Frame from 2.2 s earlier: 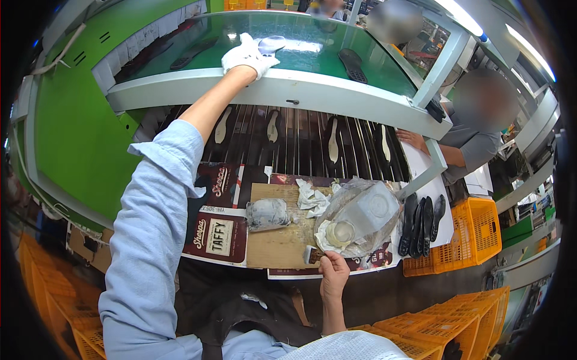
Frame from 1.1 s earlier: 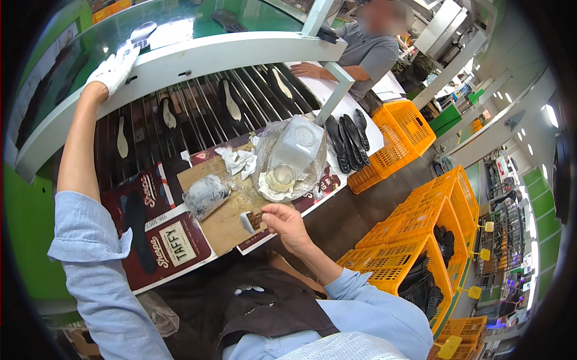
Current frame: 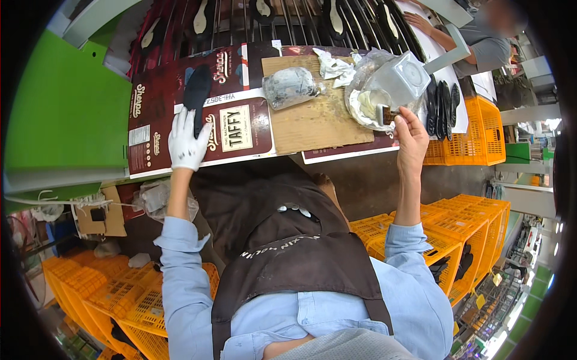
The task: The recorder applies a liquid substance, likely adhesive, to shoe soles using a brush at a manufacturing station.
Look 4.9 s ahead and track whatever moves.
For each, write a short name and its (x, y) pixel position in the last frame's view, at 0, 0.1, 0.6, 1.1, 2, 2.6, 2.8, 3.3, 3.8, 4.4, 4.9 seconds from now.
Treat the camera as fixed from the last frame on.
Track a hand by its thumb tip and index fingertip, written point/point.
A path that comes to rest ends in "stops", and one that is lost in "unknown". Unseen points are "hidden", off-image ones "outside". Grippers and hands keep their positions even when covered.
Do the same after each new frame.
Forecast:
small glue brush: (386, 115) (390, 111) (384, 101) (380, 101) (389, 102) (388, 98) (336, 82) (297, 107) (332, 63) (318, 52) (298, 51)
black shoe sole with grid heel: (196, 99) (196, 98) (196, 99) (195, 100) (189, 112) (293, 102) (297, 106) (295, 106) (293, 105) (286, 107) (283, 108)
left hand: (207, 124)/(190, 111) (208, 126)/(191, 112) (207, 126)/(191, 113) (208, 128)/(187, 114) (186, 132)/(194, 127) (298, 136)/(296, 125) (298, 137)/(301, 130) (298, 146)/(302, 133) (292, 152)/(296, 136) (280, 154)/(283, 135) (277, 153)/(279, 131)
right hand: (395, 117)/(397, 108) (396, 113)/(400, 104) (389, 101)/(393, 94) (384, 100)/(388, 94) (395, 109)/(400, 102) (394, 102)/(393, 95) (348, 86)/(351, 75) (311, 101)/(308, 91) (333, 62)/(336, 57) (321, 48)/(320, 43) (299, 48)/(297, 45)

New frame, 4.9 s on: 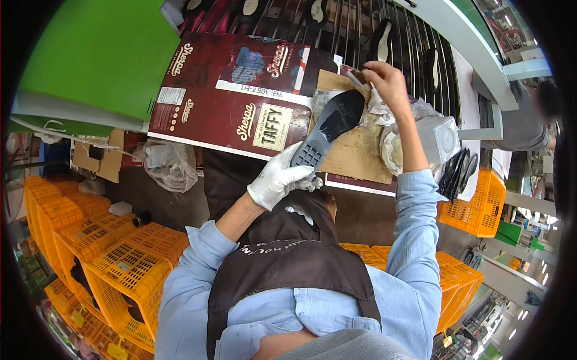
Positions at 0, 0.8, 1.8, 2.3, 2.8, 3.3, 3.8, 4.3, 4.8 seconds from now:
small glue brush: (357, 77) (321, 106) (329, 167) (324, 163) (320, 173) (311, 182) (362, 117) (381, 99) hidden
left hand: (309, 169)/(315, 147) (312, 169)/(318, 147) (289, 144)/(319, 143) (284, 140)/(325, 144) (285, 139)/(333, 150) (300, 145)/(336, 154) (308, 152)/(332, 155) (307, 152)/(321, 138) (325, 161)/(331, 137)
right hand: (360, 75)/(358, 71) (332, 101)/(326, 93) (344, 167)/(343, 155) (335, 181)/(337, 172) (330, 185)/(333, 177) (323, 190)/(327, 182) (373, 114)/(377, 110) (387, 97)/(387, 94) (390, 95)/(391, 88)

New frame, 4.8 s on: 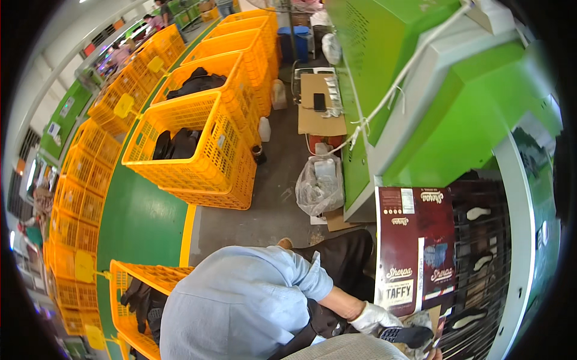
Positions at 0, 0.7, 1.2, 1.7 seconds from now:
black shoe sole with grid heel: (406, 336) (422, 329) (417, 327) (404, 329)
left hand: (388, 336)/(404, 332) (388, 333)/(402, 331) (402, 321)/(410, 324) (375, 339)/(409, 322)
right hand: (435, 353)/(440, 351) (443, 344)/(445, 345) (441, 341)/(447, 336) (443, 340)/(441, 339)

